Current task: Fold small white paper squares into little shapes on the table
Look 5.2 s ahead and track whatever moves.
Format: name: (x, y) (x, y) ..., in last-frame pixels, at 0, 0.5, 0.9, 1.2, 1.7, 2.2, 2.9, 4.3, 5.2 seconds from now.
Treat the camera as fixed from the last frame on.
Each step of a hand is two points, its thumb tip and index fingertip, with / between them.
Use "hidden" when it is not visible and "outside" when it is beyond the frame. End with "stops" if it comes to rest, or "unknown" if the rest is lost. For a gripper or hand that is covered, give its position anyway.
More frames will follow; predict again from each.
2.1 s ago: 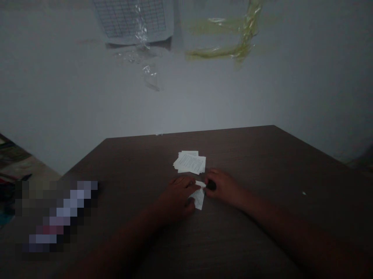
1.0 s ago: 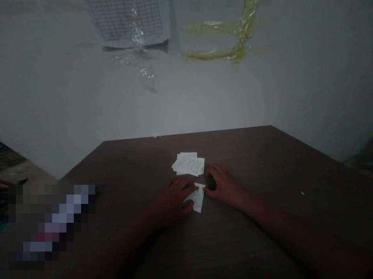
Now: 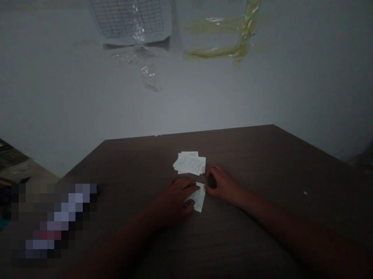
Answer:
small white paper square: (197, 196) (197, 197) (197, 196) (197, 197) (197, 197) (197, 197) (197, 197) (201, 189) (204, 186)
left hand: (190, 204)/(201, 191) (190, 205)/(202, 192) (190, 204)/(202, 191) (189, 204)/(201, 192) (190, 203)/(200, 191) (190, 204)/(200, 191) (189, 204)/(195, 185) (192, 202)/(201, 198) (201, 217)/(207, 200)
right hand: (205, 189)/(204, 182) (205, 193)/(204, 184) (204, 196)/(200, 187) (200, 211)/(194, 194) (206, 187)/(205, 179) (206, 188)/(203, 181) (208, 192)/(203, 189) (207, 185)/(206, 184) (214, 188)/(201, 178)

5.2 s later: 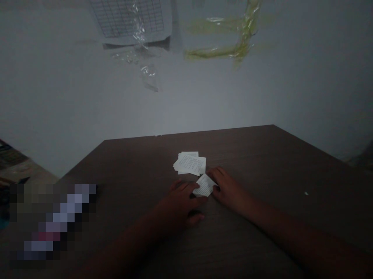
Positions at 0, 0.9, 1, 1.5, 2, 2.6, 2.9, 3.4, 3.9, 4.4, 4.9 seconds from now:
left hand: (201, 218)/(207, 201) (195, 210)/(202, 201) (194, 209)/(199, 202) (190, 200)/(195, 200) (184, 198)/(194, 197) (185, 203)/(192, 209) (183, 204)/(194, 208) (184, 205)/(196, 207) (184, 203)/(196, 204) (184, 200)/(197, 194) (191, 198)/(199, 194)
right hand: (214, 188)/(201, 179) (207, 185)/(203, 190) (208, 187)/(202, 191) (208, 194)/(198, 196) (207, 197)/(196, 199) (206, 199)/(196, 203) (206, 202)/(194, 206) (205, 204)/(194, 205) (204, 205)/(191, 203) (204, 204)/(191, 202) (200, 198)/(193, 201)

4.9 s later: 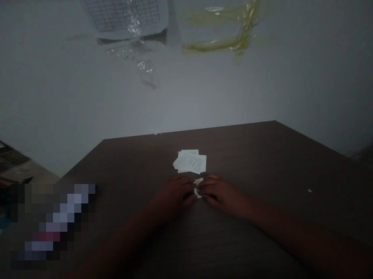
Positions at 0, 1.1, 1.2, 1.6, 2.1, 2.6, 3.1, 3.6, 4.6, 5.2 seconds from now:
right hand: (201, 196)/(194, 199) (206, 192)/(203, 195) (205, 191)/(203, 196) (203, 181)/(201, 184) (206, 195)/(202, 188) (207, 181)/(208, 175) (205, 199)/(205, 187) (204, 196)/(207, 186) (206, 194)/(207, 187) (208, 184)/(210, 180)

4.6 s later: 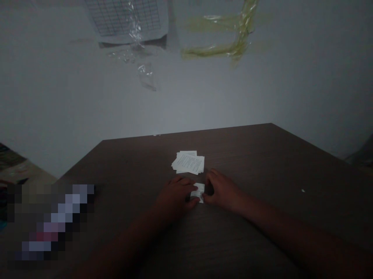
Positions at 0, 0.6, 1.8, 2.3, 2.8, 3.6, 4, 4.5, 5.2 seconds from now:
small white paper square: (198, 193) (197, 192) (196, 192) (198, 189) (188, 187) (198, 191) stops
left hand: (194, 199)/(199, 192) (193, 199)/(198, 192) (192, 200)/(196, 190) (192, 200)/(197, 192) (186, 193)/(194, 187) unknown
right hand: (204, 195)/(205, 187) (206, 185)/(208, 181) (212, 194)/(213, 193) unknown

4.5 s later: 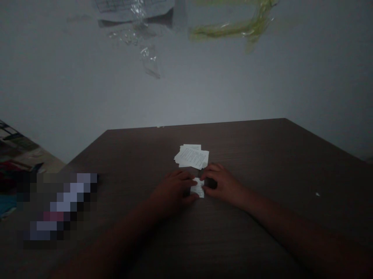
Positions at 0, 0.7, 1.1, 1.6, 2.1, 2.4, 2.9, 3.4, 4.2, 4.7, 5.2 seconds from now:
left hand: (193, 196)/(197, 187) (194, 196)/(198, 188) (193, 198)/(198, 189) (192, 191)/(197, 188) (195, 192)/(197, 173) (195, 195)/(198, 190) (192, 196)/(199, 190) (191, 199)/(200, 191) (192, 204)/(200, 199) (194, 206)/(205, 194) (194, 208)/(205, 193)
right hand: (202, 188)/(199, 183) (203, 179)/(204, 176) (203, 177)/(204, 177) (199, 198)/(198, 192) (199, 195)/(192, 194) (199, 191)/(196, 193) (207, 187)/(204, 191) (209, 187)/(201, 189) (203, 182)/(201, 184) (205, 182)/(203, 181) (205, 179)/(204, 181)

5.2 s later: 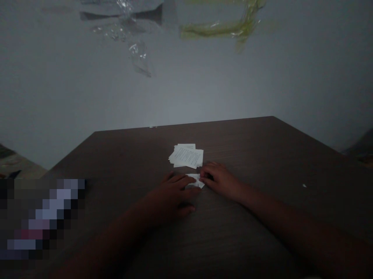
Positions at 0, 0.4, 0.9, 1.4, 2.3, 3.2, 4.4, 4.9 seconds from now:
left hand: (191, 208)/(200, 192) (192, 210)/(200, 193) (188, 207)/(197, 194) (184, 203)/(194, 196) (185, 205)/(194, 194) (185, 205)/(194, 196) (187, 206)/(195, 196) (184, 203)/(192, 198)
right hand: (200, 178)/(199, 180) (200, 177)/(200, 179) (203, 187)/(196, 191) (202, 200)/(194, 194) (199, 206)/(193, 193) (202, 201)/(198, 198) (202, 203)/(193, 194) (202, 202)/(193, 194)

